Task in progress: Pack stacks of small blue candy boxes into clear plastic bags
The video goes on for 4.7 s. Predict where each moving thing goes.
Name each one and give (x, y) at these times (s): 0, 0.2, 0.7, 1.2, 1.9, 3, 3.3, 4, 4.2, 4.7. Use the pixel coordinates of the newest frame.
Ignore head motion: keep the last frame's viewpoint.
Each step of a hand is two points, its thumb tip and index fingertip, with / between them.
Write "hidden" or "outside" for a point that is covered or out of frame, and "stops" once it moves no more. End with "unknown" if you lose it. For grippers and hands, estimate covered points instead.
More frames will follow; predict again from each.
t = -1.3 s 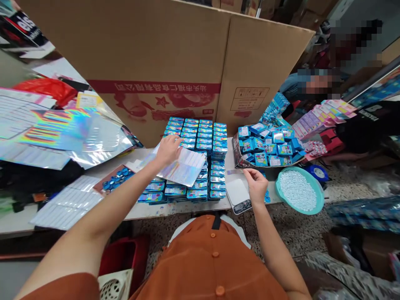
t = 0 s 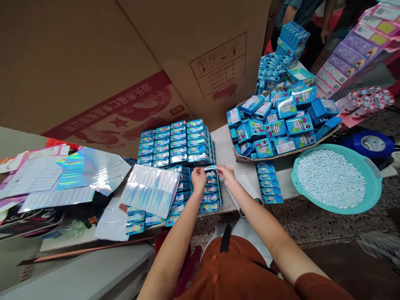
holographic sticker sheet: (151, 190) (151, 190) (151, 190) (151, 190) (151, 190) (156, 183) (130, 204) (131, 262) (136, 266) (135, 274)
left hand: (203, 168)/(203, 169) (202, 168)/(203, 168) (202, 167)/(203, 167) (204, 168)/(203, 167) (213, 173)/(209, 169) (149, 175)/(150, 171) (129, 193)/(131, 190) (123, 246)/(138, 233) (121, 264)/(137, 248) (119, 266)/(135, 255)
right hand: (215, 166)/(218, 167) (215, 166)/(218, 166) (215, 165)/(217, 166) (212, 166)/(213, 167) (256, 189)/(255, 189) unknown

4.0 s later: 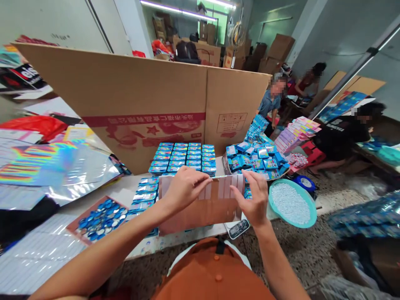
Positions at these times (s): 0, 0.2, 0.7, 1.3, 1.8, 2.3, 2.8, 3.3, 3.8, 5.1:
holographic sticker sheet: (200, 204) (199, 211) (193, 221) (187, 226) (192, 229) (181, 195) (175, 181) stops
clear sticker strip: hidden hidden hidden hidden (211, 207) (242, 213) (268, 224) (267, 211) (271, 213) (265, 215)
left hand: (211, 182)/(210, 183) (215, 187)/(214, 188) (210, 191)/(211, 192) (208, 195)/(208, 195) (210, 195)/(210, 196) (193, 173)/(193, 173) (196, 180)/(196, 173) (266, 211)/(260, 211) (268, 212)/(265, 213) (263, 212)/(262, 213)
right hand: (234, 187)/(243, 171) (223, 190)/(223, 183) (220, 192)/(219, 193) (218, 199)/(212, 195) (220, 203)/(213, 198) (256, 217)/(253, 218) (277, 227)/(276, 228) (273, 208)/(271, 210) (277, 212)/(276, 214) (269, 214)/(269, 215)

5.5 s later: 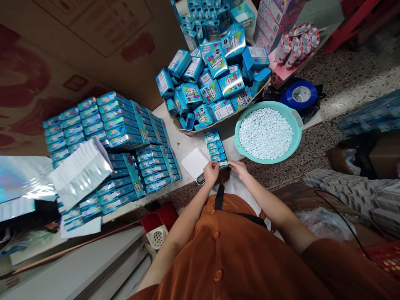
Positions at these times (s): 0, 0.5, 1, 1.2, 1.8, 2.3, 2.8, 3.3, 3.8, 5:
holographic sticker sheet: (81, 172) (81, 172) (81, 172) (81, 172) (81, 172) (80, 176) (88, 176) (92, 168) (41, 194) (68, 197)
left hand: (218, 164)/(219, 164) (218, 164)/(219, 165) (218, 165)/(219, 165) (218, 165)/(216, 165) (185, 172)/(184, 169) (104, 177)/(76, 159) (66, 196)/(42, 192) (71, 200)/(43, 201) outside unknown
right hand: (228, 161)/(229, 162) (226, 160)/(227, 162) (228, 162)/(229, 163) (227, 164)/(228, 165) (231, 163)/(232, 165) (205, 174)/(210, 172) (177, 194)/(183, 189) (174, 202)/(183, 197) (158, 206)/(166, 194) (89, 230)/(106, 208)

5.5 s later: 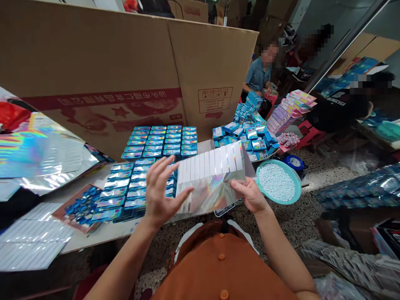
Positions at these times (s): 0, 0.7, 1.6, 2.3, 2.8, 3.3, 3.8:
holographic sticker sheet: (210, 178) (207, 194) (196, 195) (204, 196) (199, 198) (197, 201) (195, 198)
clear sticker strip: hidden hidden hidden hidden hidden (241, 193) (265, 169)
left hand: (193, 187)/(181, 163) (226, 195)/(223, 193) (222, 193)/(221, 195) (235, 185)/(236, 184) (242, 184)/(239, 185) (234, 181)/(234, 184) (237, 183)/(236, 184)
right hand: (232, 183)/(225, 180) (232, 191)/(230, 183) (242, 196)/(239, 193) (247, 188)/(245, 179) (249, 191)/(244, 181) (246, 204)/(240, 202) (270, 178)/(275, 162)

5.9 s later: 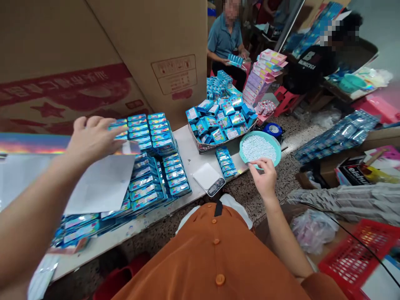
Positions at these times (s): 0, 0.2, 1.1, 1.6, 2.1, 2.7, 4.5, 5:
holographic sticker sheet: hidden (85, 170) (85, 170) (85, 170) (85, 170) (85, 170) hidden (154, 163)
clear sticker strip: (242, 168) (240, 168) (236, 163) (235, 163) (232, 165) (232, 164) hidden hidden
right hand: (252, 165)/(251, 163) (248, 166)/(247, 167) (242, 161)/(242, 162) (237, 162)/(238, 162) (236, 163)/(237, 164) (237, 162)/(238, 165) (222, 129)/(203, 112) (175, 150)/(175, 143)

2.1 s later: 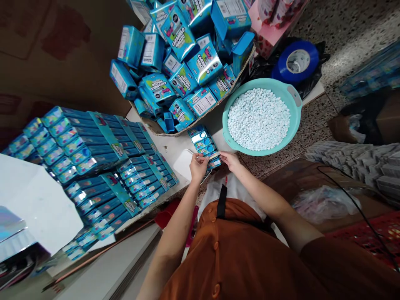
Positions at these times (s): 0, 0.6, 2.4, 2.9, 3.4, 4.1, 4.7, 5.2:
holographic sticker sheet: (34, 207) (34, 207) hidden outside outside outside outside outside

